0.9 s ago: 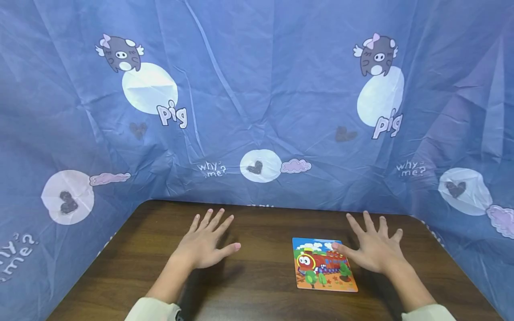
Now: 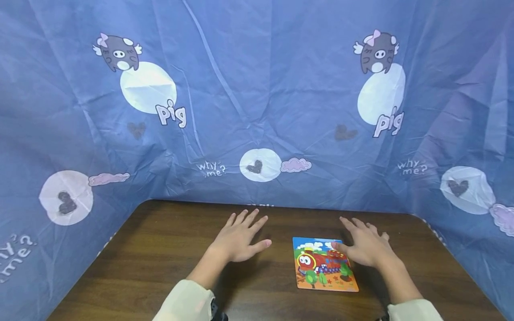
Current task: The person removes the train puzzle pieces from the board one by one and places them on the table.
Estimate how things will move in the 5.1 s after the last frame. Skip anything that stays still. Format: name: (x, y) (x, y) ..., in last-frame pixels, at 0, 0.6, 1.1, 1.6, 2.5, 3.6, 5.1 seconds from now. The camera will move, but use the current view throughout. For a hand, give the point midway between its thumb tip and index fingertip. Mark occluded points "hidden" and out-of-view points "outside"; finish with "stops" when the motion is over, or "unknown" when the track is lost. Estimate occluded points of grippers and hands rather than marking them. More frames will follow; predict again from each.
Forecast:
left hand: (266, 225) (289, 229) (298, 236) (299, 241) (298, 244) (299, 245) (287, 229)
right hand: (329, 226) (327, 234) (328, 239) (327, 243) (328, 246) (322, 253) (322, 253)

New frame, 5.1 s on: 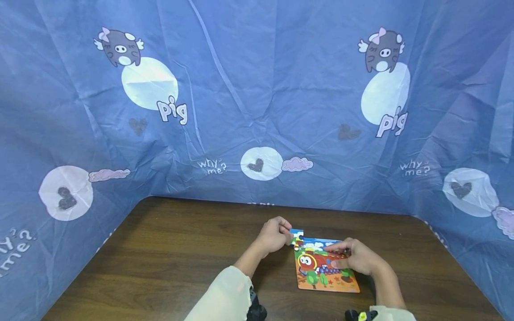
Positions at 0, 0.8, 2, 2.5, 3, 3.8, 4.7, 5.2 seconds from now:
sky and hill corner puzzle piece: (296, 237) (261, 229) (225, 224) (225, 228) stops
left hand: (287, 229) (255, 221) (220, 217) (220, 221) (224, 221) (266, 229) (302, 244) (308, 246)

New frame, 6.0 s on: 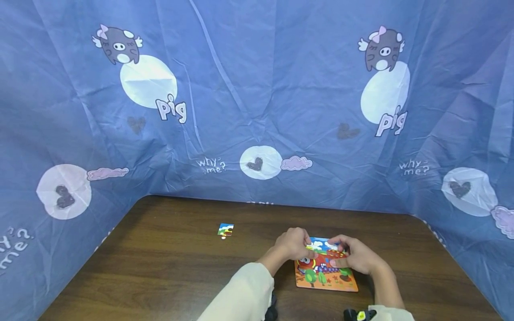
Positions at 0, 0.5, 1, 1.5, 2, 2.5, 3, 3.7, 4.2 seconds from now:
blue sky and cloud edge puzzle piece: (319, 244) (320, 243) (319, 244) (319, 243) (312, 239) (304, 233) (292, 228) (277, 226) (261, 224)
left hand: (307, 247) (308, 245) (307, 243) (306, 241) (300, 236) (292, 229) (281, 225) (267, 222) (252, 220)

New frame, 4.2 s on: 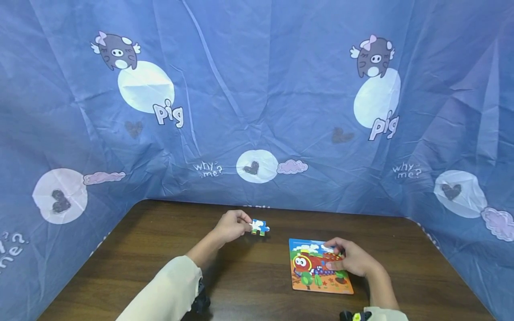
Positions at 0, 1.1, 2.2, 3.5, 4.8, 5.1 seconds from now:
blue sky and cloud edge puzzle piece: (258, 227) (245, 234) stops
left hand: (249, 223) (236, 231) (239, 232) (285, 237) (319, 251) (318, 252)

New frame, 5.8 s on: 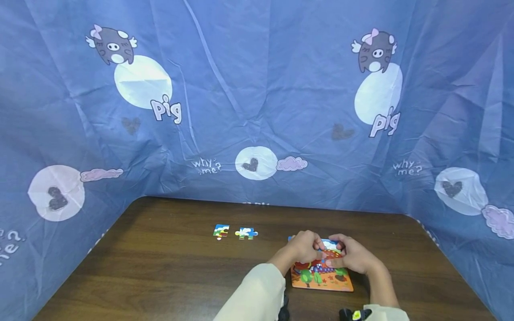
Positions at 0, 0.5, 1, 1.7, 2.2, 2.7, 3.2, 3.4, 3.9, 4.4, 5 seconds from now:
cloud and red carriage corner puzzle piece: (331, 247) (330, 247) (328, 247) (318, 242) (306, 242) (289, 236) (275, 233) stops
left hand: (317, 249) (318, 248) (317, 248) (307, 243) (296, 243) (280, 237) (267, 233) (265, 233) (264, 234) (264, 234) (268, 234)

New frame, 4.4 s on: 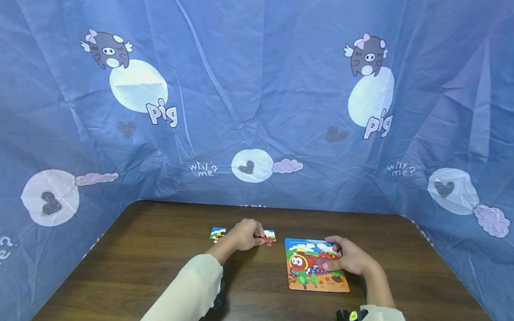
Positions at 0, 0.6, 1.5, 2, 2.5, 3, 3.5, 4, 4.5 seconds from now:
left hand: (261, 236) (265, 236) (292, 252) (295, 259) (295, 257) (295, 257) (295, 258) (296, 258) (296, 253)
right hand: (318, 248) (318, 248) (318, 248) (318, 248) (318, 248) (317, 249) (316, 256) stops

